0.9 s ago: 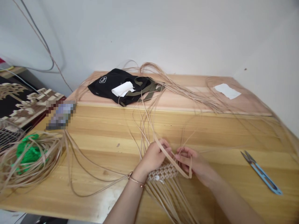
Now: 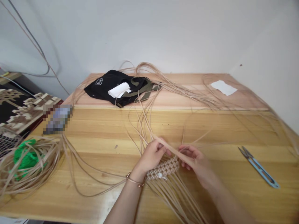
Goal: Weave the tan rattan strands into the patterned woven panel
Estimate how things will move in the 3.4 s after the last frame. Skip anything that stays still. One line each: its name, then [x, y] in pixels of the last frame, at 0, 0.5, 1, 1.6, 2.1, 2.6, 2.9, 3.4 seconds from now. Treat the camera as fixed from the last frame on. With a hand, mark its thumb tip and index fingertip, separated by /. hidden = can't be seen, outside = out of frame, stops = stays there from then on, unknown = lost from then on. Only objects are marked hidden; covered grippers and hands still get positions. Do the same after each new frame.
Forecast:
left hand: [169, 146]/[167, 146] [169, 146]/[168, 148] [169, 146]/[168, 148] [170, 146]/[168, 147] [174, 155]/[174, 160] [170, 154]/[172, 158] [170, 155]/[171, 159] [169, 154]/[168, 158]
right hand: [177, 152]/[179, 150] [177, 149]/[183, 151] [177, 151]/[188, 153] [174, 157]/[176, 154] [174, 156]/[174, 156] [178, 151]/[179, 153] [175, 154]/[180, 156] [177, 156]/[178, 152]

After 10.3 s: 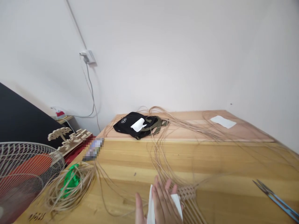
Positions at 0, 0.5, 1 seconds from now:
white paper tissue: [161, 207] [152, 221] [169, 200]
right hand: [153, 204]/[151, 187] outside/[146, 194] [170, 185]/[170, 165]

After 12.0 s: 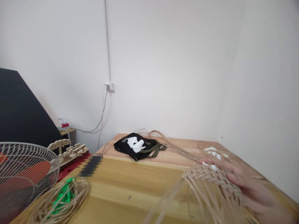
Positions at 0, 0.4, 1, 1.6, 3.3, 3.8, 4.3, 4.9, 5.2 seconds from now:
woven tan rattan panel with loose strands: [214, 180] [173, 191] [177, 192] [166, 192] [164, 198] [165, 194] [165, 175] [166, 175] [166, 171]
right hand: [221, 171]/[203, 161] [176, 188]/[172, 183] [181, 191]/[175, 184] [166, 183]/[171, 187] [179, 211]/[174, 191] outside/[182, 218] unknown

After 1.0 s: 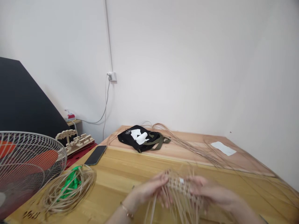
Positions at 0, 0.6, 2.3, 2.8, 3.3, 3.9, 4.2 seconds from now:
woven tan rattan panel with loose strands: [182, 188] [169, 185] [167, 190] [168, 187] [168, 168] [169, 168] [170, 165]
left hand: [168, 178]/[172, 172] [163, 175]/[158, 173] [159, 200]/[160, 182] [157, 189]/[155, 180] [163, 173]/[160, 170] [168, 184]/[165, 179] [173, 176]/[167, 171]
right hand: [187, 189]/[180, 179] [170, 177]/[175, 181] [182, 204]/[177, 184] outside/[185, 210] unknown

